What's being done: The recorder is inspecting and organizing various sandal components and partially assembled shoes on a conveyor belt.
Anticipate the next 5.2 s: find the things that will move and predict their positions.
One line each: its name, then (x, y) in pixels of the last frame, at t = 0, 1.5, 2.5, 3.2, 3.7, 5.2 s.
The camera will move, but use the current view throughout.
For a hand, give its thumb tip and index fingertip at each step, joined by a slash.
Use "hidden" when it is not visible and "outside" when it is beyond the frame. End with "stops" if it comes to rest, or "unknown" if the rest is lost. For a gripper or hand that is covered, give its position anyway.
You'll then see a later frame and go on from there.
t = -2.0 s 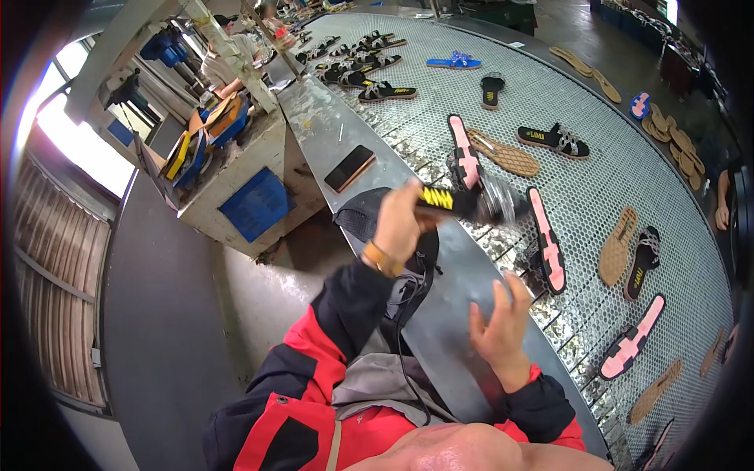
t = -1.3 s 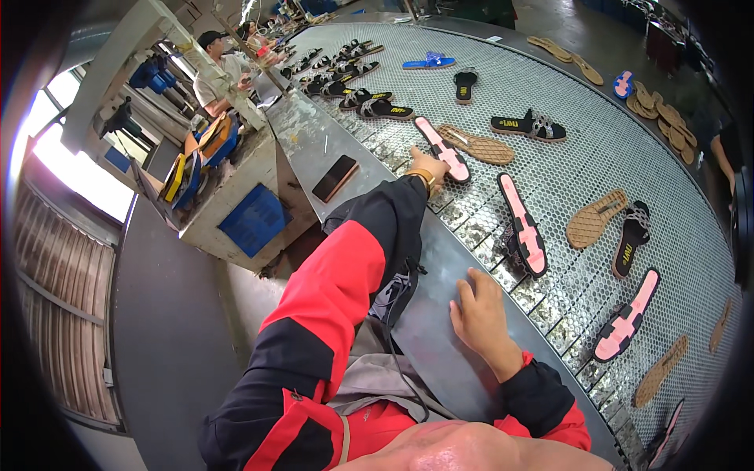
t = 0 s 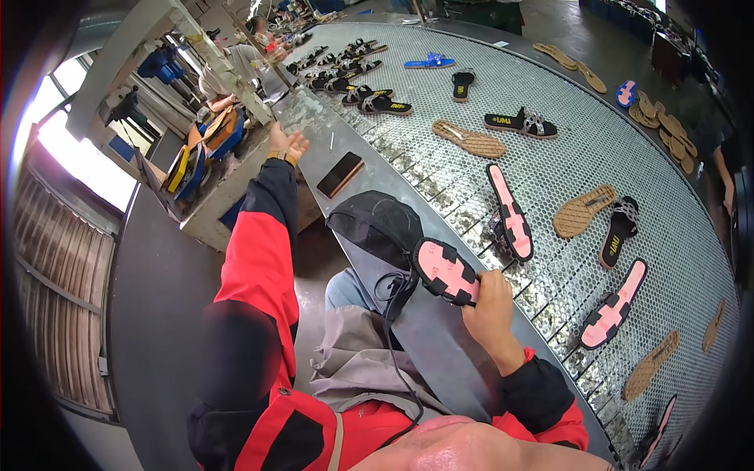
black rhinestone sandal upper with pink underside: (448, 272) (453, 307) (547, 290) (552, 297) (550, 304) (571, 313)
black rhinestone sandal with tan sole: hidden (431, 86) (476, 258) (458, 263) (490, 296) (534, 405)
left hand: (274, 121)/(289, 131) (429, 89)/(436, 94) (420, 259)/(499, 275) (420, 250)/(480, 247) (454, 310)/(513, 321) (497, 447)/(523, 421)
right hand: (470, 297)/(479, 279) (482, 331)/(490, 307) (517, 308)/(526, 298) (522, 316)/(531, 307) (522, 325)/(533, 318) (543, 351)/(550, 335)

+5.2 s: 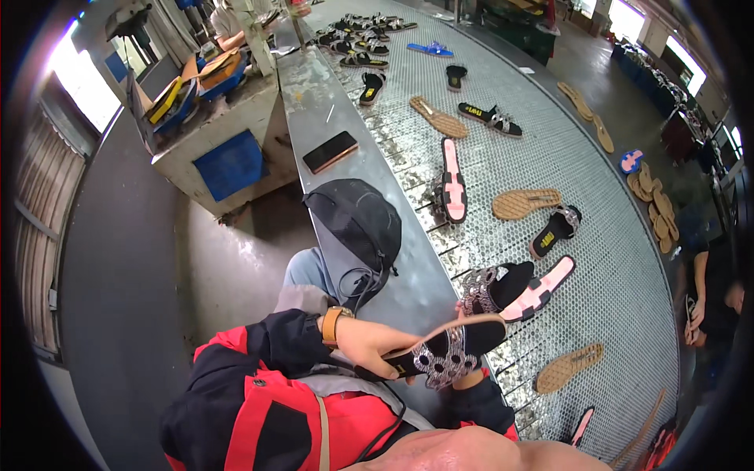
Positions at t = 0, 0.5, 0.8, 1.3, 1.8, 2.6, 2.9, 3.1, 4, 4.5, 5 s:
black rhinestone sandal upper with pink underside: (492, 290) (493, 303) (527, 296) (488, 293) (523, 314) (592, 371) (602, 388) (602, 376) (536, 344) (559, 358) (538, 396)
black rhinestone sandal with tan sole: (438, 351) (463, 369) (476, 68) hidden hidden hidden hidden hidden hidden hidden hidden
black rhinestone sandal upper with pink underside: (452, 180) (452, 180) (452, 180) (452, 180) (479, 224) (545, 321) (573, 338) (532, 321) stops
tan waffle-pattern sole: (438, 118) (438, 118) (438, 118) (438, 118) (438, 118) (438, 118) (438, 118) (438, 118) (469, 135) (488, 237) (520, 391)
left hand: (397, 382)/(426, 367) (436, 353)/(475, 336) (437, 64)/(452, 60) (449, 181)/(478, 176) (454, 240)/(492, 217) (566, 338)/(558, 290) (576, 363)/(579, 294) (546, 196)/(543, 174) (454, 129)/(449, 124) (440, 173)/(447, 144) (512, 334)/(528, 339)
right hand: (459, 315)/(469, 303) (461, 314)/(472, 305) (480, 308)/(486, 304) (464, 315)/(476, 306) (479, 321)/(484, 315) (531, 363)/(543, 357) (544, 373)/(559, 369) (552, 378)/(563, 375) (505, 360)/(534, 352) (529, 373)/(543, 362) (525, 420)/(550, 382)

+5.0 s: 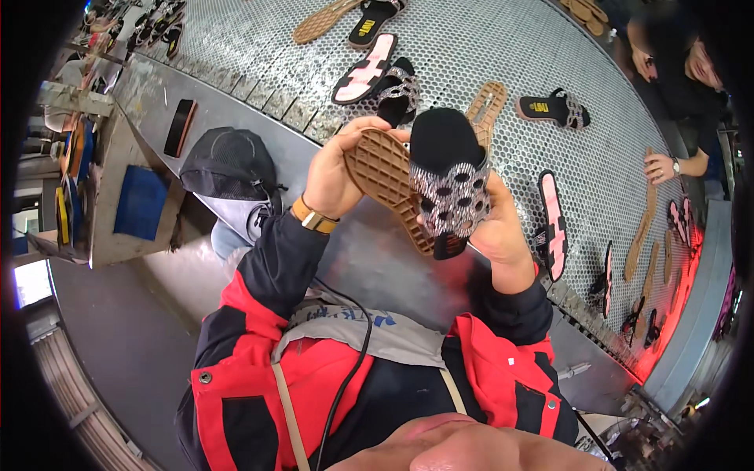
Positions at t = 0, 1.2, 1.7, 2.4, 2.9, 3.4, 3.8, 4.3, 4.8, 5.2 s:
black rhinestone sandal upper with pink underside: (448, 185) (431, 229) (435, 234) (444, 253) (432, 237) (445, 246) (462, 235) (468, 276) (463, 46) (436, 31)
tan waffle-pattern sole: (386, 183) (410, 172) (410, 167) (435, 200) (398, 193) (412, 252) (422, 295) hidden hidden hidden
tan waffle-pattern sole: (324, 20) (324, 20) (324, 20) (324, 20) (324, 20) (324, 20) (324, 20) (324, 20) (324, 20) outside
black rhinestone sandal upper with pink underside: (365, 69) (365, 69) (365, 69) (365, 69) (365, 69) (365, 69) (365, 69) (365, 69) (365, 69) (363, 50)
left hand: (357, 129)/(384, 125) (400, 168)/(444, 163) (434, 187)/(437, 160) (412, 186)/(442, 184) (379, 169)/(423, 188) (452, 200)/(448, 196) (375, 167)/(442, 163) (458, 224)/(460, 216) (296, 39)/(285, 25) (340, 37)/(317, 20)
right hand: (451, 221)/(454, 162) (429, 245)/(434, 217) (441, 246)/(437, 218) (438, 242)/(449, 204) (429, 254)/(454, 220) (436, 255)/(459, 227) (458, 272)/(444, 261) (505, 224)/(482, 220) (493, 1)/(488, 22) (352, 85)/(355, 62)

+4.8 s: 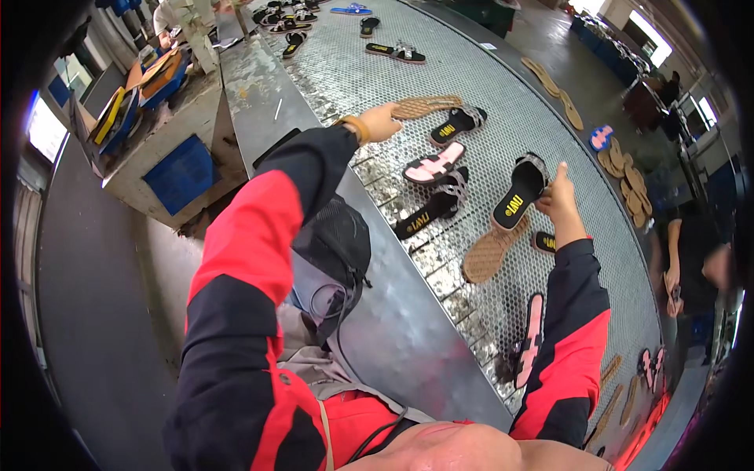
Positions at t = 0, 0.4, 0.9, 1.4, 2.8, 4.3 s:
black rhinestone sandal upper with pink underside: (520, 192) (510, 171) stops
tan waffle-pattern sole: (425, 107) (449, 114) (388, 106) (408, 305) (446, 306) hidden
black rhinestone sandal upper with pink underside: (434, 162) (453, 168) (507, 231) (445, 370) (457, 359) (464, 385)
left hand: (405, 128)/(402, 110) (432, 141)/(421, 116) (362, 72)/(353, 63) (390, 275)/(413, 265) (445, 307)/(477, 319) (487, 377)/(500, 352)
right hand: (555, 163)/(544, 178) (429, 187)/(439, 170) (549, 242)/(558, 212) (491, 392)/(438, 363) (458, 373)/(463, 353) (466, 397)/(476, 382)

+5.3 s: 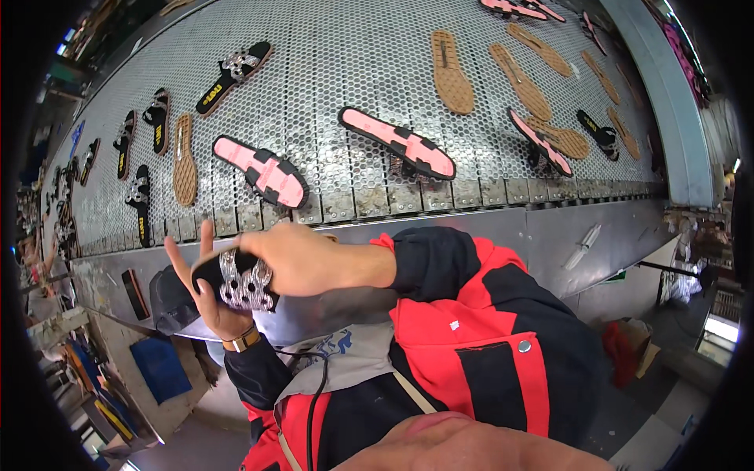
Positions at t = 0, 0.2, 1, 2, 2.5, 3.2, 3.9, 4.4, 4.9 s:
tan waffle-pattern sole: hidden hidden hidden hidden hidden (278, 215) (312, 208) (392, 292) (384, 323)
black rhinestone sandal upper with pink underside: (239, 280) (238, 286) (250, 276) (290, 256) (306, 257) (330, 237) (356, 247) (409, 252) (413, 278)
left hand: (202, 283)/(180, 243) (197, 279)/(195, 257) (239, 281)/(247, 252) (224, 277)/(248, 254) (230, 290)/(250, 242) (299, 253)/(297, 237) (288, 242)/(313, 222) (343, 257)/(363, 234) (334, 292)/(360, 257)
right hand: (263, 277)/(250, 255) (272, 295)/(246, 270) (276, 295)/(259, 265) (313, 282)/(287, 247) (324, 278)/(292, 253) (313, 229)/(326, 223) (326, 241)/(349, 224) (358, 226)/(339, 256) (369, 275)/(341, 285)

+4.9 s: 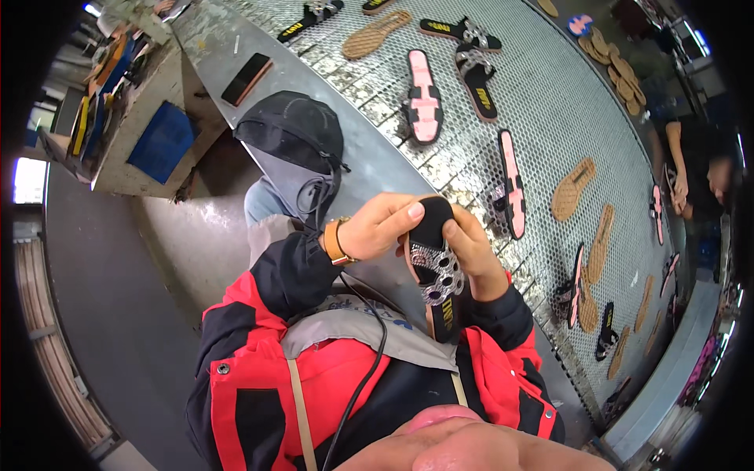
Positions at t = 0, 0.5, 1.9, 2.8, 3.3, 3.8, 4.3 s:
black rhinestone sandal upper with pink underside: (310, 19) (310, 19) (466, 238) (387, 177) (386, 182) (400, 191) (465, 242)
black rhinestone sandal upper with pink underside: (435, 266) (536, 109) (513, 112) stops
tan waffle-pattern sole: (376, 34) (376, 34) (367, 29) outside (388, 228) (408, 278) (416, 257)
left hand: (418, 204)/(443, 210) (338, 30)/(333, 29) (386, 82)/(389, 52) (310, 9)/outside (387, 149)/(410, 140) (382, 196)/(420, 208) (384, 188)/(420, 191)
right hand: (445, 221)/(412, 211) (540, 72)/(528, 83) (455, 261)/(439, 273) (421, 225)/(405, 222) (433, 218)/(408, 230) (430, 241)/(427, 221) (474, 278)/(486, 240)

